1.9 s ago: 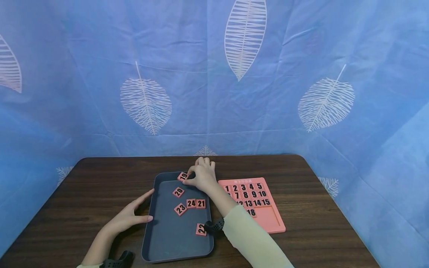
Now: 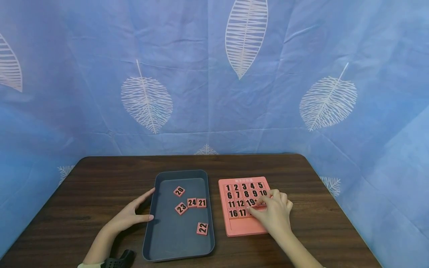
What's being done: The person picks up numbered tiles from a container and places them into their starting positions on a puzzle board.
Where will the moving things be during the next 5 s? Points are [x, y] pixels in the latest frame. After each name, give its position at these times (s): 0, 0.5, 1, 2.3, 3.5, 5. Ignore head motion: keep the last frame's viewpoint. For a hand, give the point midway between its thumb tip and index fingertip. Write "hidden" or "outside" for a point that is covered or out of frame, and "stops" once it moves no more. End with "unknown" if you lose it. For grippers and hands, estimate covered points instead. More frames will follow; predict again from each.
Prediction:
pink tile numbered 19: [251, 202] [262, 210] stops
pink tile numbered 20: [179, 191] [179, 191] [179, 191] [179, 191] [179, 192] [181, 179]
right hand: [256, 208] [267, 216] [268, 217] [207, 189] [183, 190] [186, 183]

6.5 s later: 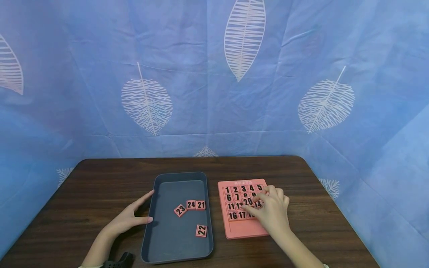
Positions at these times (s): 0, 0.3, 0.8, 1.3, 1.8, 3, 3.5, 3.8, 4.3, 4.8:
pink tile numbered 20: [248, 201] [259, 206] [271, 211] stops
right hand: [252, 206] [264, 211] [276, 215] [275, 216] [276, 215] [215, 202] [202, 204] stops

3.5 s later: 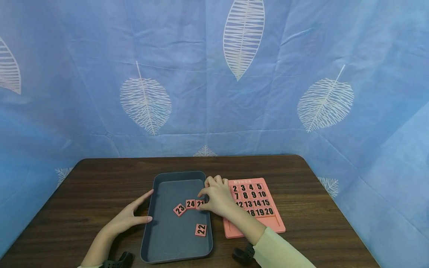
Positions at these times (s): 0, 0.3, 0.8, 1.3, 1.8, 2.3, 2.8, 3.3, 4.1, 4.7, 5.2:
pink tile numbered 21: [200, 205] [200, 205] [200, 204] [199, 201] [210, 201] [227, 214] [236, 224] [234, 224] [234, 226] hidden hidden
right hand: [202, 204] [201, 204] [202, 206] [202, 204] [212, 204] [230, 217] [238, 227] [236, 227] [234, 225] [207, 226] [201, 232]

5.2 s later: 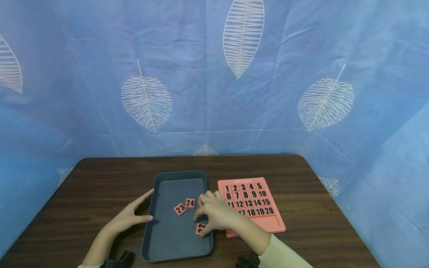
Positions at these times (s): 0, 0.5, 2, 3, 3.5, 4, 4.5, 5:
pink tile numbered 22: [201, 229] [201, 229] [206, 217] [244, 219] [245, 222] [245, 223] [244, 224] hidden
right hand: [201, 230] [203, 231] [210, 221] [247, 223] [248, 224] [249, 226] [246, 225] [229, 213]

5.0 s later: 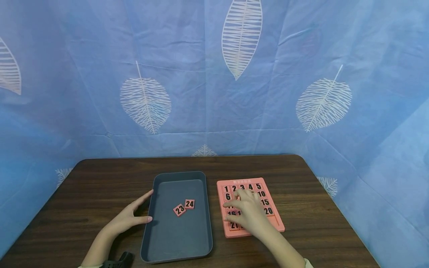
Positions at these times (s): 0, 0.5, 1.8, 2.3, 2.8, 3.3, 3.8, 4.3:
pink tile numbered 23: [180, 210] [180, 210] [179, 210] [180, 210] [190, 213] [211, 216] [232, 217] [245, 221]
right hand: [228, 214] [202, 209] [185, 209] [186, 211] [197, 214] [218, 218] [239, 220] [251, 222]

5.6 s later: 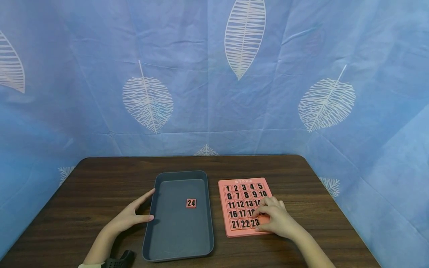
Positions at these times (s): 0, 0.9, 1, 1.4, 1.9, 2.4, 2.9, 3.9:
pink tile numbered 24: [191, 203] [191, 203] [191, 203] [191, 203] [191, 203] [192, 201] [202, 202] [245, 215]
right hand: [257, 225] [209, 209] [205, 208] [199, 204] [197, 205] [198, 203] [209, 205] [250, 217]

